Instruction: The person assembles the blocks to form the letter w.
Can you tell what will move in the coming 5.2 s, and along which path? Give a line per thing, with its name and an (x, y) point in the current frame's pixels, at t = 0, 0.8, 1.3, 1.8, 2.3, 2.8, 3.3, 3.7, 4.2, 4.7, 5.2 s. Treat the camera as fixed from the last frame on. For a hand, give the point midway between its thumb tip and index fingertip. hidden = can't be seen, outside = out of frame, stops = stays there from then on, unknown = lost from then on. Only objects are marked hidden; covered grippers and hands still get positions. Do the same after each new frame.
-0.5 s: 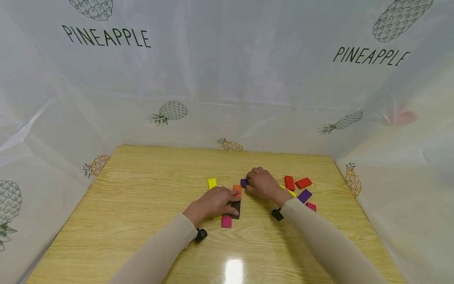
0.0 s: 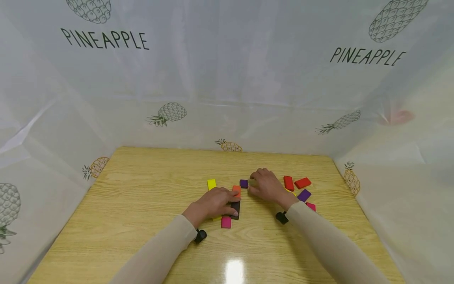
red rectangular block: (289, 183) (289, 183) (289, 183) (287, 182) (289, 179) (286, 178) (267, 187) (257, 194) (253, 195) stops
right hand: (252, 186) (285, 181) (297, 185) (292, 183) (293, 182) (291, 181) (272, 189) (260, 197) (255, 198) stops

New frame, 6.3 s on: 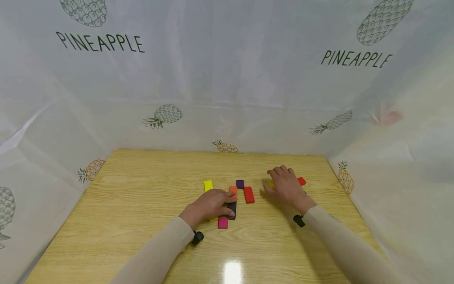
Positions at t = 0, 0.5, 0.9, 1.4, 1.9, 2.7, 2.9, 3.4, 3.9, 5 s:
red rectangular block: (302, 181) (302, 181) (302, 181) (297, 182) (297, 182) (293, 180) (287, 181) (267, 196) (258, 211) (253, 212)
right hand: (269, 181) (287, 176) (301, 178) (303, 184) (303, 188) (297, 187) (292, 186) (270, 199) (259, 213) (255, 215)

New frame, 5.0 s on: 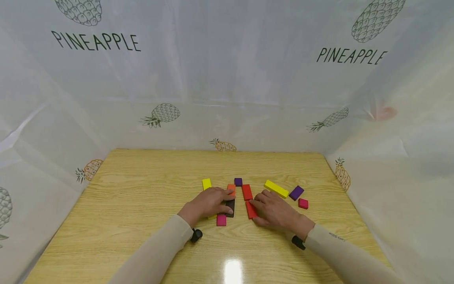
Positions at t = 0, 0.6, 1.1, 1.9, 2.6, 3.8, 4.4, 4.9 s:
right hand: (253, 213) (252, 213) (252, 212) (262, 208) (271, 210) (302, 204) (308, 208) (304, 210)

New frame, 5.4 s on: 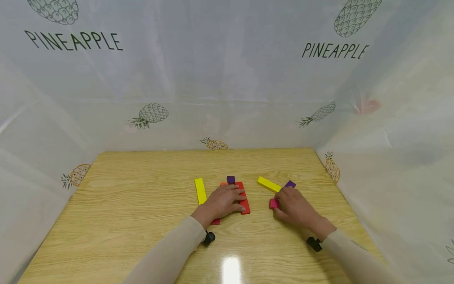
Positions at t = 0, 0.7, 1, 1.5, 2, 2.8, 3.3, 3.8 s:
small pink square block: (273, 204) (260, 211) (257, 214) stops
right hand: (279, 207) (265, 214) (260, 218) (258, 220) (257, 220) (273, 194) (278, 189) (279, 190)

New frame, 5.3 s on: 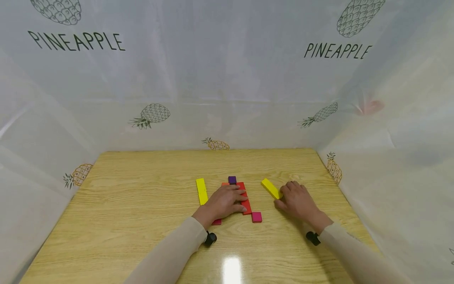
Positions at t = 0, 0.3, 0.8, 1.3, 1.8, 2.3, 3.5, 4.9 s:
long yellow block: (271, 189) (263, 190) (262, 189) (262, 189) (267, 191) (267, 199) (265, 201) (265, 202)
right hand: (282, 200) (272, 207) (267, 194) (265, 193) (270, 195) (271, 202) (268, 204) (295, 191)

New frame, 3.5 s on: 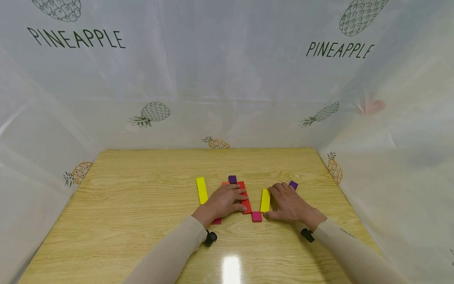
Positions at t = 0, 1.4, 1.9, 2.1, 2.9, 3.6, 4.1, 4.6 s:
purple rectangular block: (293, 185) (291, 188) (290, 187) (287, 185) (268, 179) stops
right hand: (268, 204) (295, 191) (296, 190) (293, 189) (273, 181) (271, 180) (271, 183) (271, 184)

